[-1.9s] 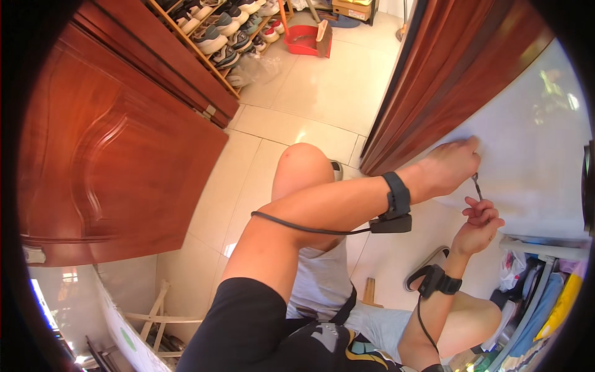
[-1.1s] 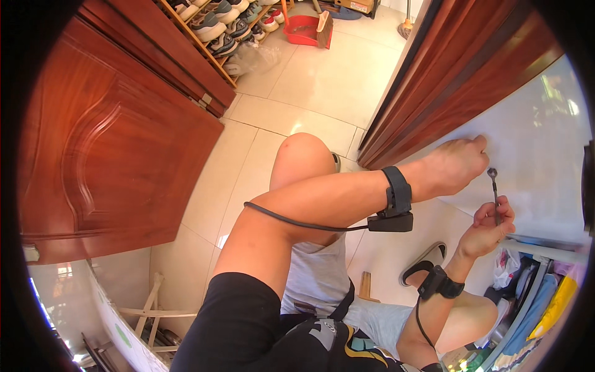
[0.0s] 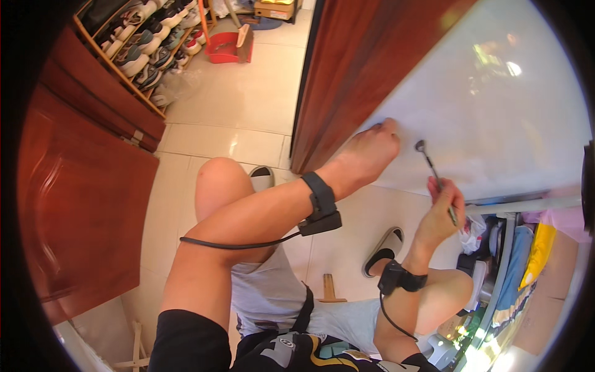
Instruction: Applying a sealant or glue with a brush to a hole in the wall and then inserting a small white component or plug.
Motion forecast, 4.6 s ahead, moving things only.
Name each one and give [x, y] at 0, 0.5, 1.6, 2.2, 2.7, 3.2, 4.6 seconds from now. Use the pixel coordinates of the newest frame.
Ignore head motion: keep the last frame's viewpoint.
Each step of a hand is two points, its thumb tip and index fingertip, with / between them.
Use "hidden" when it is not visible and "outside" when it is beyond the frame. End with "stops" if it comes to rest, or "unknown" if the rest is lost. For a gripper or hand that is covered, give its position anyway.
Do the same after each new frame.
gray long-handled scraper tool: [434, 173] [447, 174] [430, 173] [425, 167] [425, 175] [460, 179] [419, 171]
left hand: [380, 150]/[385, 148] [390, 138]/[396, 131] [388, 136]/[396, 127] [361, 159]/[366, 157] [361, 151]/[368, 147] [385, 138]/[392, 130] [373, 152]/[379, 147]
right hand: [454, 186]/[446, 181] [453, 185]/[452, 183] [434, 183]/[436, 182] [425, 181]/[429, 179] [432, 181]/[434, 180] [461, 186]/[463, 188] [422, 180]/[428, 181]

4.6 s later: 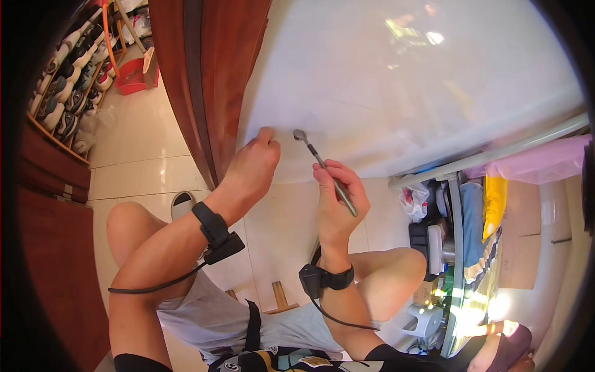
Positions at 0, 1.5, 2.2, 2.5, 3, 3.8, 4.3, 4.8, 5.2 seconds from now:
gray long-handled scraper tool: [321, 163] [335, 251] [313, 146] [281, 73] [296, 32] [290, 118] [294, 154] [272, 148] [270, 133]
small crumpled white wad: hidden [201, 123] [237, 136] [232, 120] [233, 120] [224, 124] [219, 113] [223, 106] [215, 113]
left hand: [272, 154]/[278, 147] [206, 120]/[202, 112] [240, 134]/[237, 127] [237, 124]/[232, 112] [239, 127]/[233, 115] [228, 126]/[222, 117] [218, 121]/[209, 109] [227, 117]/[217, 103] [217, 117]/[206, 106]
right hand: [327, 172]/[333, 171] [363, 275]/[357, 261] [360, 208]/[344, 167] [278, 148]/[283, 111] [299, 111]/[292, 80] [305, 177]/[298, 150] [306, 219]/[304, 185] [277, 199]/[264, 178] [274, 182]/[255, 164]

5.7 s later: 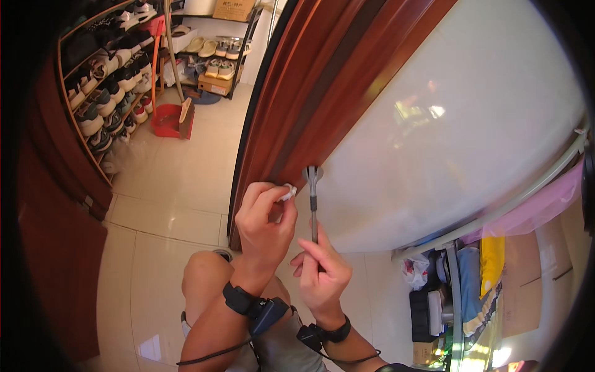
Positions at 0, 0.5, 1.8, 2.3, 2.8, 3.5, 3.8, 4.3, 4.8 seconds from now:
gray long-handled scraper tool: [314, 214] [309, 204] [291, 258] [272, 260] [264, 240] [328, 198] [308, 241] [281, 244] [316, 222]
small crumpled white wad: [288, 193] [276, 191] [247, 197] [256, 193] [250, 192] [272, 192] [277, 212] [271, 199] [304, 210]
left hand: [289, 199]/[287, 190] [279, 197]/[278, 187] [248, 200]/[245, 193] [255, 196]/[253, 186] [252, 198]/[248, 193] [274, 200]/[273, 194] [276, 217]/[275, 209] [271, 205]/[270, 195] [300, 214]/[304, 206]
right hand: [313, 249]/[302, 238] [308, 245]/[298, 235] [294, 284]/[288, 276] [279, 280]/[274, 268] [269, 254]/[264, 247] [329, 232]/[316, 217] [310, 262]/[299, 256] [286, 263]/[272, 270] [314, 237]/[305, 236]

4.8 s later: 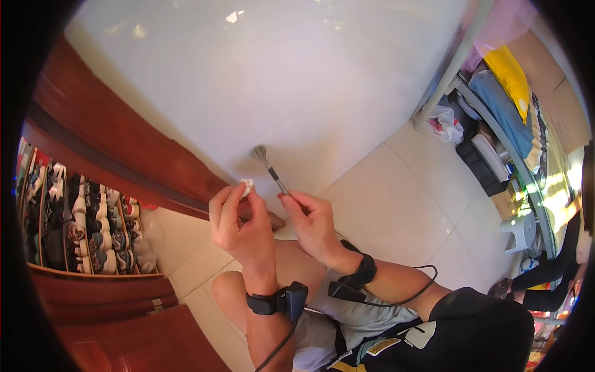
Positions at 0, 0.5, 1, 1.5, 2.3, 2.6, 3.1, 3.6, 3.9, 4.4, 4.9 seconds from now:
gray long-handled scraper tool: [277, 179] [291, 162] [304, 158] [321, 137] [323, 167] [319, 168] [312, 170] [296, 181] [299, 180] [329, 166] [301, 178]
small crumpled white wad: [246, 186] [261, 149] [274, 137] [276, 125] [282, 165] [283, 159] [273, 148] [285, 153] [287, 165] [307, 158] [292, 155]
left hand: [248, 192]/[241, 184] [258, 157]/[261, 145] [267, 144]/[272, 133] [271, 135]/[278, 124] [276, 171]/[281, 161] [275, 166]/[281, 157] [270, 155]/[276, 147] [280, 161]/[286, 151] [280, 169]/[285, 161] [301, 164]/[307, 156] [287, 161]/[293, 151]
right hand: [285, 195]/[279, 198] [295, 181]/[288, 187] [301, 177]/[290, 178] [313, 161]/[300, 162] [313, 179]/[304, 181] [309, 183]/[300, 182] [306, 184]/[296, 183] [301, 189]/[291, 186] [301, 188]/[292, 187] [320, 179]/[312, 179] [305, 186]/[295, 185]

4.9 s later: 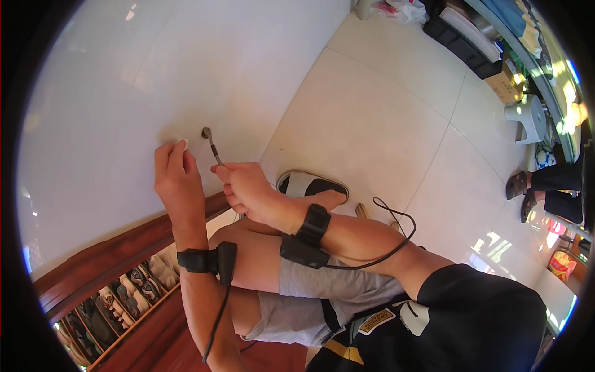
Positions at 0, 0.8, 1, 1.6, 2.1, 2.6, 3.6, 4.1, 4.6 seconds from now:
gray long-handled scraper tool: [216, 153] [203, 125] [207, 103] [198, 143] [168, 91] [151, 122] [94, 156] [84, 201] [62, 210]
small crumpled white wad: [184, 144] [146, 144] [118, 140] [111, 130] [166, 161] [134, 174] [129, 182] [130, 186] [130, 180]
left hand: [183, 153]/[181, 140] [150, 151]/[145, 139] [122, 146]/[117, 134] [117, 142]/[111, 128] [170, 168]/[166, 156] [137, 182]/[127, 175] [140, 185]/[125, 187] [143, 188]/[127, 191] [143, 183]/[127, 185]
right hand: [222, 162]/[216, 164] [213, 139]/[203, 140] [211, 124]/[200, 123] [204, 153]/[196, 154] [177, 116]/[169, 117] [164, 145]/[157, 138] [114, 185]/[112, 168] [101, 223]/[97, 202] [78, 228]/[70, 205]

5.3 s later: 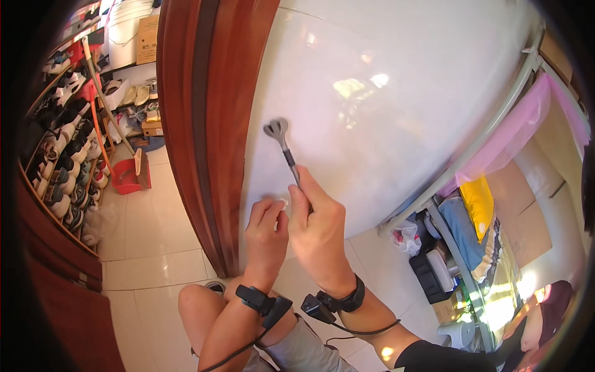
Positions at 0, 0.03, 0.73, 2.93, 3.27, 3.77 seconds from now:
gray long-handled scraper tool: [292, 165] [292, 160] [290, 201] [309, 213] [305, 226] [303, 219]
small crumpled white wad: [282, 204] [283, 205] [279, 206] [273, 215] [268, 211] [266, 209]
left hand: [279, 212]/[281, 203] [280, 213]/[282, 204] [275, 214]/[277, 205] [271, 223]/[274, 214] [264, 217]/[269, 208] [263, 216]/[268, 207]
right hand: [297, 188]/[298, 170] [297, 188]/[297, 170] [292, 216]/[293, 200] [300, 234]/[296, 223] stops

